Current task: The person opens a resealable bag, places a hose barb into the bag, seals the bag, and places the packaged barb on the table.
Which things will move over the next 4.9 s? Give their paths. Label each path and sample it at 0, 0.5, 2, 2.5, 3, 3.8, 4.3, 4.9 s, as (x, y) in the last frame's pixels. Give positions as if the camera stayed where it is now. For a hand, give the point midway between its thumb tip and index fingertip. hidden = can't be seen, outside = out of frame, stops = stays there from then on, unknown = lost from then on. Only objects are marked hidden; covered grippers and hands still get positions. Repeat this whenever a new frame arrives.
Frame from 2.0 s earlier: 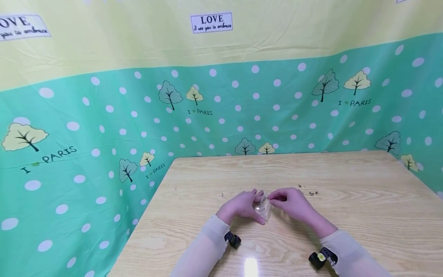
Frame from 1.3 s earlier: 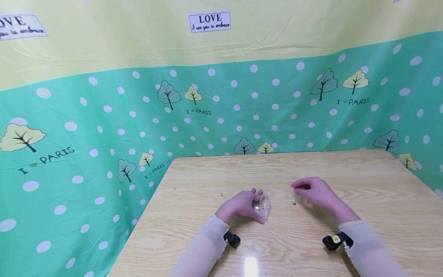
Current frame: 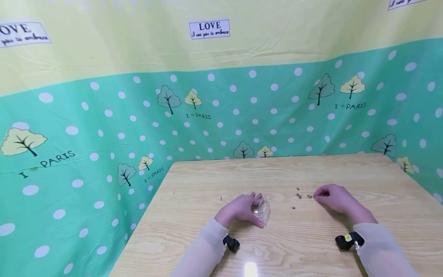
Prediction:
small metal hose barb: (314, 197) (316, 197) (313, 194) (296, 196) (275, 204) (270, 205) hidden hidden
right hand: (315, 199) (317, 199) (314, 194) (296, 197) (276, 205) (270, 207) stops

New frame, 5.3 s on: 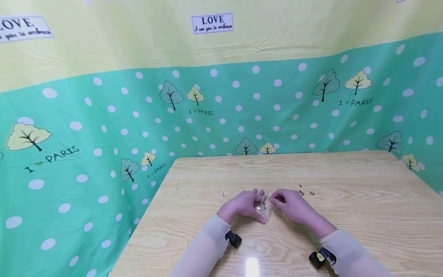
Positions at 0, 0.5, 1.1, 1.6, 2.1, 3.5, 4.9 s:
small metal hose barb: (314, 194) (314, 194) (314, 194) (314, 194) (314, 194) (313, 195) (297, 196)
right hand: (269, 203) (276, 198) (301, 194) (311, 194) (315, 196) (314, 199) (298, 199)

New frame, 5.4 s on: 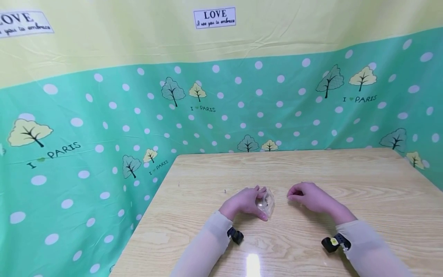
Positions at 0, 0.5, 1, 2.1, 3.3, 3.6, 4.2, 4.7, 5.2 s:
small metal hose barb: (287, 197) (280, 200) (273, 199) hidden hidden hidden hidden hidden hidden
right hand: (288, 200) (280, 203) (273, 201) (270, 198) (283, 191) (289, 189) (301, 196) (298, 205) (298, 205)

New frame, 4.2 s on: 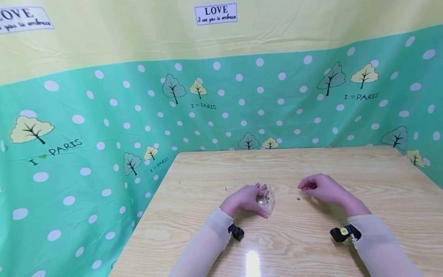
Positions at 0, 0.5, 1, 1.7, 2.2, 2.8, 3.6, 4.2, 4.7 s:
small metal hose barb: (298, 199) (298, 199) (298, 200) (295, 201) (278, 198) (272, 195) hidden hidden hidden
right hand: (301, 193) (298, 203) (298, 202) (294, 202) (278, 201) (273, 197) (271, 196) (271, 195) (271, 192)

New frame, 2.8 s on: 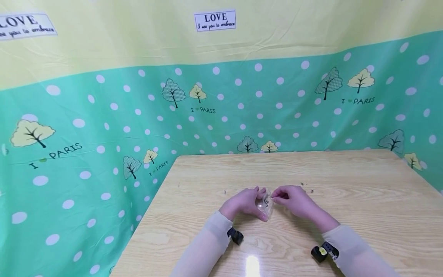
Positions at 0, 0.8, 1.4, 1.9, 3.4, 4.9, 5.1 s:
right hand: (272, 201) (270, 200) (270, 198) (270, 196) (290, 189) (312, 194) (312, 194)

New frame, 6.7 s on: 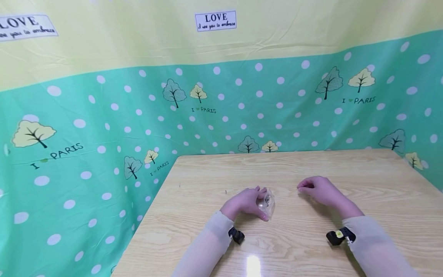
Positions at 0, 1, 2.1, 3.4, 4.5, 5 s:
small metal hose barb: (298, 188) (279, 197) (271, 199) hidden hidden hidden
right hand: (298, 191) (279, 200) (271, 203) stops

